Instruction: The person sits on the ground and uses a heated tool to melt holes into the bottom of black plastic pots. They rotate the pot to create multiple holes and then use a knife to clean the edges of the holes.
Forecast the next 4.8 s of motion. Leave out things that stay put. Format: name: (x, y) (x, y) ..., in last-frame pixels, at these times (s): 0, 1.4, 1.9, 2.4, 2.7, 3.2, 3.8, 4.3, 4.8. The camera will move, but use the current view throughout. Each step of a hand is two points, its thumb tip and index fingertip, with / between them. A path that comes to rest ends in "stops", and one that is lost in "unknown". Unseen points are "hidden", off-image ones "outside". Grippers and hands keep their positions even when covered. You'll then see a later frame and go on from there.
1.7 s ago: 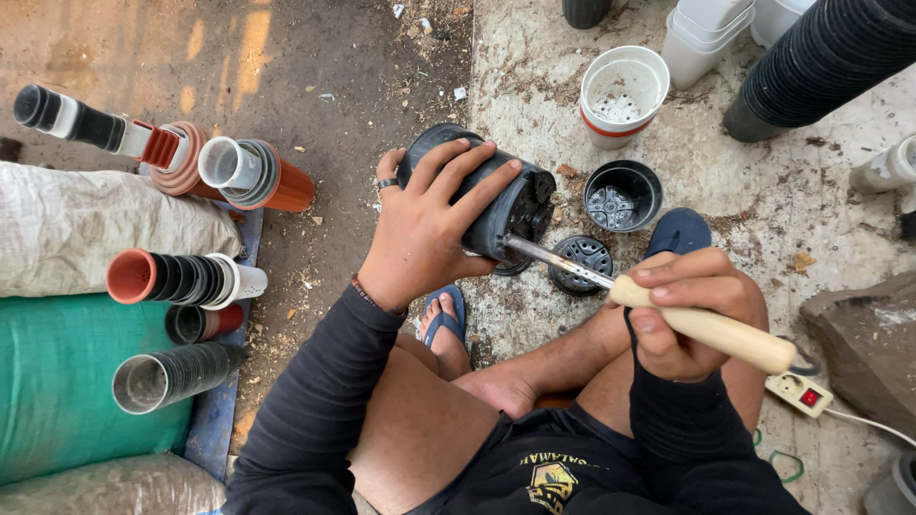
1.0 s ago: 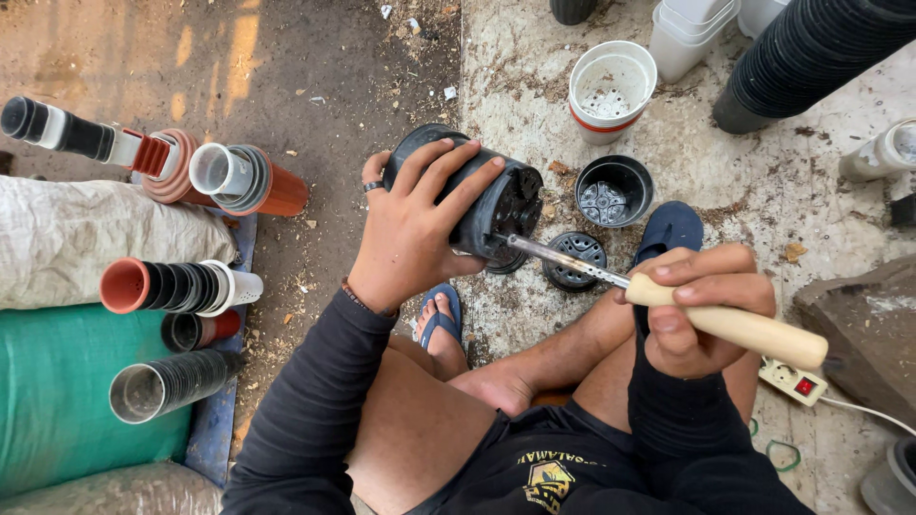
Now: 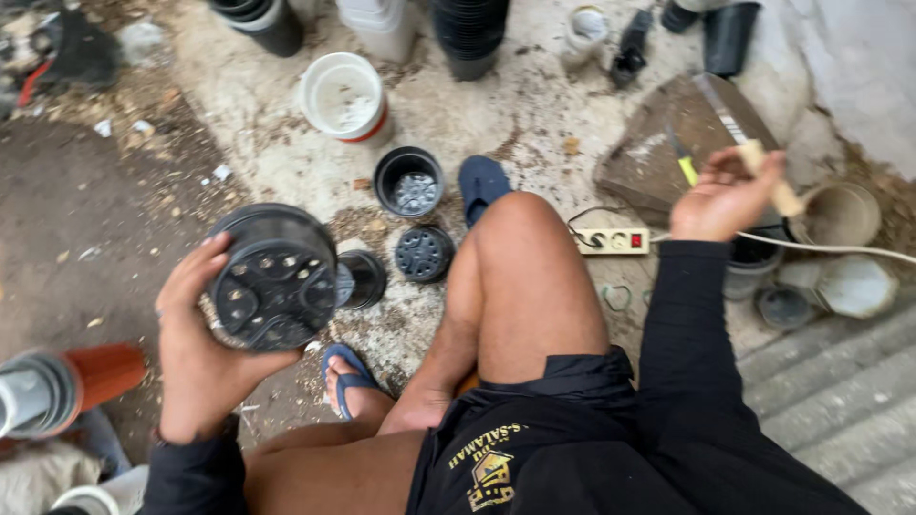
wooden-handled soldering iron: (749, 150) (687, 162) (561, 232) stops
yellow-handled curved knife: (684, 162) (684, 162) (635, 171) (598, 133) (370, 307) (214, 422) (220, 409) (276, 378) (259, 386)
black plastic pot: (272, 283) (268, 276) (245, 311) (233, 332) (210, 320) (186, 324) (184, 319) (194, 322) (198, 335)
left hand: (299, 337)/(217, 262) (304, 327)/(205, 255) (288, 369)/(187, 291) (288, 388)/(178, 313) (276, 373)/(161, 306) (271, 361)/(125, 313) (268, 365)/(123, 316) (267, 367)/(120, 317) (261, 376)/(121, 323)
right hand: (791, 150)/(767, 147) (672, 154)/(664, 167) (629, 174)/(639, 153) (605, 117)/(609, 111) (442, 249)/(427, 221) (363, 305)/(335, 289) (368, 285)/(339, 268) (380, 282)/(354, 270) (384, 266)/(349, 259)

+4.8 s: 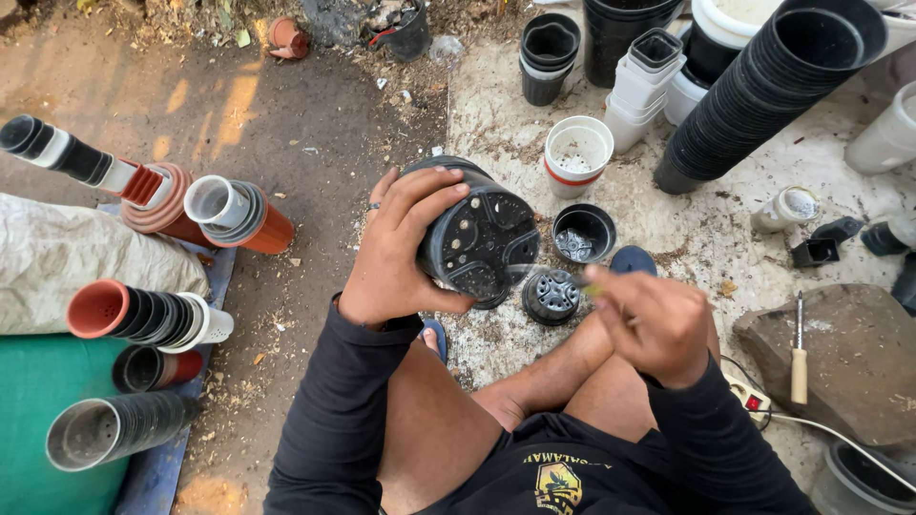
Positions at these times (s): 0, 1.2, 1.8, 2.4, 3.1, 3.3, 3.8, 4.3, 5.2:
yellow-handled curved knife: (587, 288) (549, 294) (604, 246) (584, 219) (572, 296) (570, 296) (559, 298) (569, 274) (571, 285)
black plastic pot: (477, 233) (442, 192) (465, 209) (502, 214) (478, 223) stops
left hand: (471, 295)/(463, 189) (485, 251)/(434, 174) (479, 269)/(435, 174) (502, 273)/(460, 163) (494, 285)/(455, 168) (495, 287)/(457, 175) (491, 286)/(459, 183) (493, 275)/(461, 175) (492, 279)/(456, 181)
right hand: (609, 283)/(601, 258) (552, 299)/(554, 270) (597, 263)/(606, 233) (540, 269)/(558, 199) (570, 308)/(561, 270) (565, 307)/(557, 278) (558, 308)/(578, 327) (558, 281)/(583, 295) (562, 293)/(589, 306)

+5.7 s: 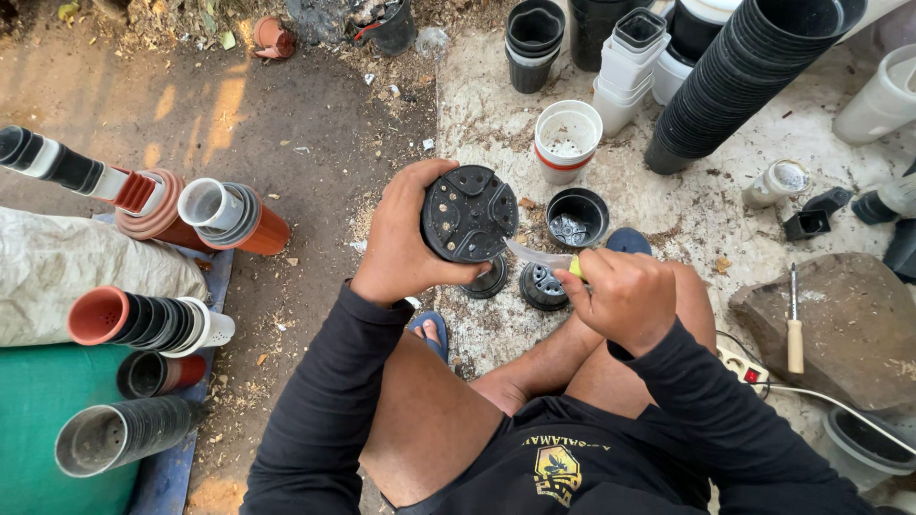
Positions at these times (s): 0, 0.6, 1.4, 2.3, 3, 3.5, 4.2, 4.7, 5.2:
yellow-handled curved knife: (571, 263) (553, 284) (574, 257) (556, 178) (555, 287) (558, 289) (553, 263) (564, 250) (517, 254)
black plastic pot: (468, 213) (458, 232) (454, 217) (505, 240) (462, 215) (467, 220) (462, 207) (445, 201) (439, 199)
left hand: (482, 267)/(449, 167) (472, 284)/(436, 182) (479, 264)/(424, 175) (504, 312)/(484, 180) (487, 274)/(423, 164) (486, 278)/(436, 171) (477, 260)/(428, 165) (471, 249)/(408, 162) (470, 254)/(405, 161)
right hand: (555, 270)/(591, 280) (546, 291)/(571, 302) (560, 253)/(581, 273) (554, 185)/(521, 183) (550, 296)/(570, 305) (553, 296)/(578, 308) (533, 268)/(570, 282) (558, 242)/(552, 268) (505, 256)/(524, 218)

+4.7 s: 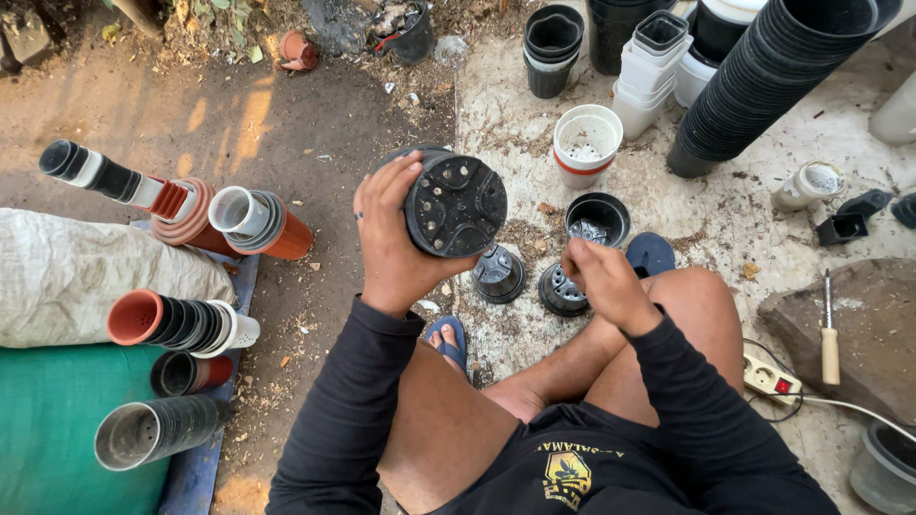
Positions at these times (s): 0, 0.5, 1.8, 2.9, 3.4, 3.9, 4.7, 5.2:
yellow-handled curved knife: (575, 249) (529, 253) (796, 119) (645, 258) (571, 280) (652, 242) (657, 293) (662, 295)
black plastic pot: (564, 289) (564, 289) (564, 289) (564, 289) (554, 285) (571, 232) (581, 238) (583, 241)
left hand: (479, 250)/(415, 167) (479, 255)/(413, 165) (498, 232)/(479, 166) (491, 220)/(477, 170) (473, 212)/(454, 166) (546, 257)/(539, 241) (518, 201)/(543, 205) (519, 199)/(545, 206)
right hand: (569, 242)/(563, 267) (517, 255)/(536, 216) (774, 113)/(768, 103) (625, 276)/(630, 251) (572, 311)/(565, 257) (616, 282)/(626, 208) (580, 324)/(621, 233) (586, 326)/(626, 238)

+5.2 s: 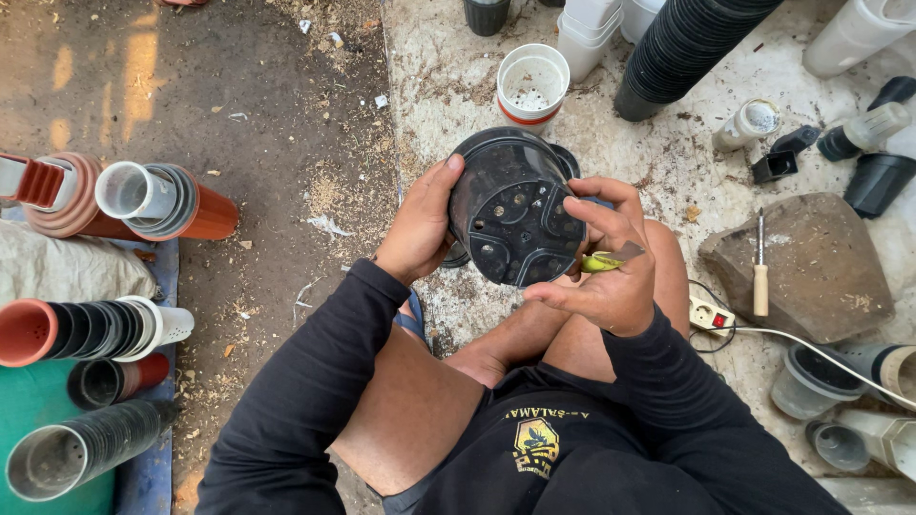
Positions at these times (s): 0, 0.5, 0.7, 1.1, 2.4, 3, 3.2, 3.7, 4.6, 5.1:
yellow-handled curved knife: (605, 259) (639, 226) (628, 198) (569, 263) (541, 243) (550, 228) (547, 243) (545, 240) (543, 237) (544, 228)
black plastic pot: (517, 212) (557, 212) (568, 217) (464, 183) (436, 181) (445, 178) (441, 180) (448, 180) stops
left hand: (453, 160)/(483, 166) (467, 190)/(487, 143) (529, 292)/(504, 151) (493, 246)/(410, 127) (475, 233)/(398, 138) (477, 224)/(391, 131) (474, 223)/(386, 131) (472, 223)/(395, 137) (472, 227)/(398, 131) (469, 224)/(403, 141)
right hand: (530, 297)/(567, 200) (562, 247)/(583, 180) (559, 230)/(564, 167) (571, 272)/(545, 242) (523, 248)/(553, 258) (523, 234)/(564, 244) (533, 246)/(564, 260) (527, 244)/(561, 256) (525, 246)/(556, 259) (523, 229)/(554, 247)

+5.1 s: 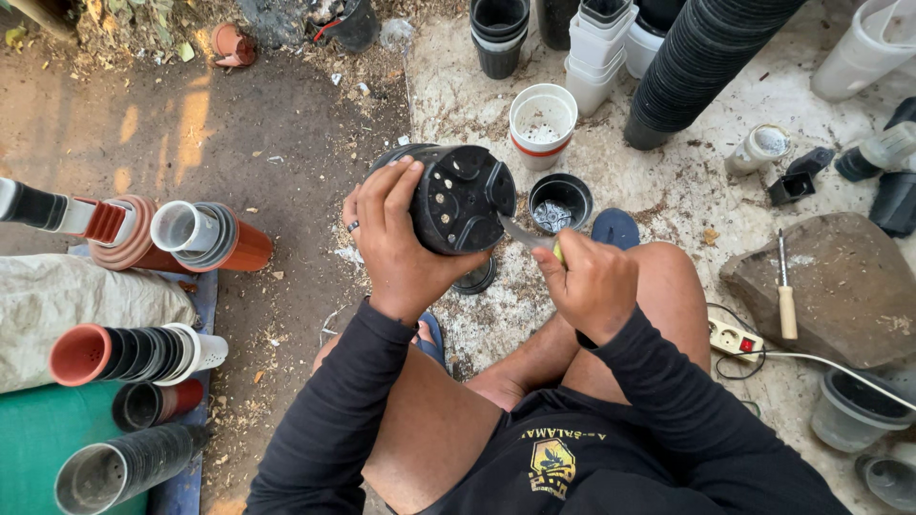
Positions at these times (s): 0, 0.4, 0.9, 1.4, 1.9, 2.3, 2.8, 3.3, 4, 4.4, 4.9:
yellow-handled curved knife: (554, 246) (559, 238) (567, 213) (572, 191) (545, 266) (540, 280) (541, 268) (553, 260) (549, 259) (546, 263) (542, 257)
black plastic pot: (454, 199) (451, 202) (487, 210) (506, 253) (455, 205) (450, 208) stops
left hand: (481, 243)/(418, 168) (490, 242)/(399, 171) (473, 268)/(445, 175) (495, 316)/(477, 196) (481, 258)/(409, 153) (485, 262)/(411, 170) (480, 260)/(405, 181) (481, 245)/(393, 178) (478, 250)/(396, 179) (476, 248)/(392, 176) (483, 248)/(405, 177)
right hand: (533, 247)/(565, 264) (569, 234)/(551, 261) (537, 218)/(527, 180) (531, 222)/(513, 195) (547, 276)/(538, 277) (531, 289)/(550, 300) (523, 276)/(552, 288) (535, 268)/(562, 278) (527, 265)/(563, 273) (532, 271)/(558, 282) (524, 262)/(550, 279)

